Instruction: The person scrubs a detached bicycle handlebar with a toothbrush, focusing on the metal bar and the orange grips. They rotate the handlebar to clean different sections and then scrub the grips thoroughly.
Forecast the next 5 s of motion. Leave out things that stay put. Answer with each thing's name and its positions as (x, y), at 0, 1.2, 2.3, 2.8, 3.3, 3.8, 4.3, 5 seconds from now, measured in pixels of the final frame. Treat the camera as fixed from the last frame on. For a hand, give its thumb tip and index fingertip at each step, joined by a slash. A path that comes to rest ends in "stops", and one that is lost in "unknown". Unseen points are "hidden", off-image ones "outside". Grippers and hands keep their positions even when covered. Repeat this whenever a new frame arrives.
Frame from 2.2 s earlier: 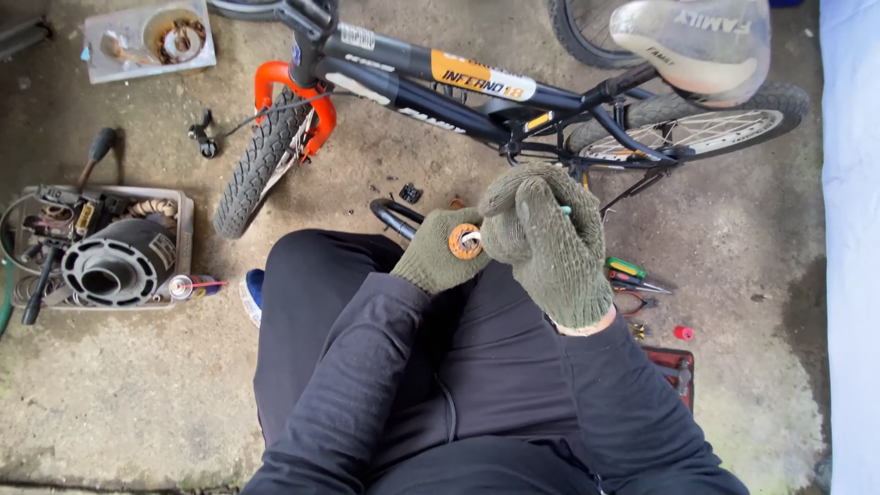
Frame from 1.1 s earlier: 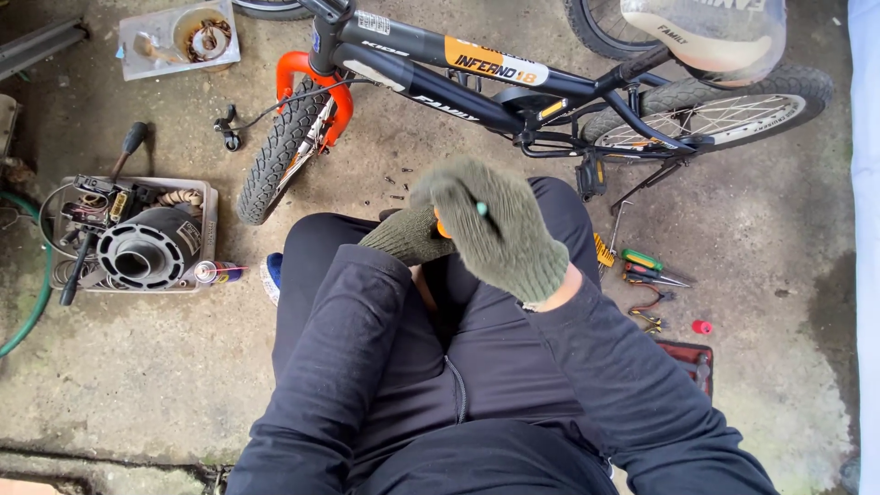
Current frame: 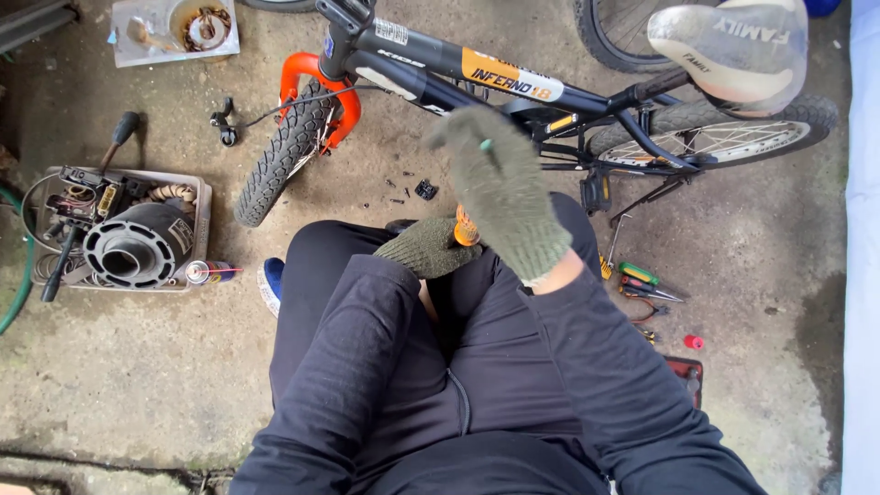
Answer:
black handlebar with orange grips: (457, 228) (448, 236) (409, 221) (454, 227) (450, 229) (445, 215) (466, 199) (464, 235)
white and teal toothbrush: (484, 151) (477, 189) (494, 229) (519, 224) (514, 234) (686, 191) (617, 181) (508, 272)
left hand: (470, 255)/(471, 239) (472, 263)/(472, 243) (489, 265)/(488, 218) (485, 245)/(489, 197) (475, 243)/(479, 198) (452, 178)/(443, 174) (75, 214)/(147, 223) (204, 204)/(237, 231)
right hand: (450, 131)/(428, 144) (450, 180)/(430, 184) (453, 206)/(438, 200) (545, 173)/(506, 182) (524, 196)/(495, 195) (856, 228)/(803, 165) (696, 194)/(677, 157) (519, 311)/(522, 281)

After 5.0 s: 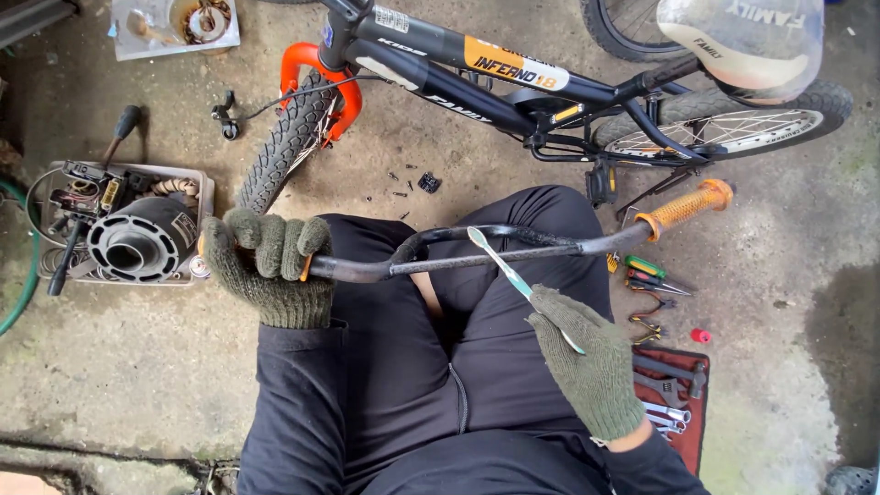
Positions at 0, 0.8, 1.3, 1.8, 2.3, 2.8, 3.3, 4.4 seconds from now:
black handlebar with orange grips: (474, 250) (478, 249) (482, 230) (519, 233) (509, 235) stops
white and teal toothbrush: (521, 286) (519, 296) (486, 302) (563, 289) (541, 252) (533, 216) (476, 265) (530, 231)
left hand: (207, 227)/(241, 253) (221, 223)/(225, 251) (205, 180)/(233, 198) (269, 198)/(282, 233) (302, 205)/(323, 200) (317, 199)/(361, 215) (280, 224)/(298, 215) (289, 231)/(333, 236)
right hand: (532, 327)/(536, 296) (520, 336)/(526, 296) (495, 335)/(491, 291) (569, 312)/(570, 282) (541, 262)/(545, 243) (542, 241)/(539, 214) (485, 284)/(483, 265) (534, 252)/(538, 216)

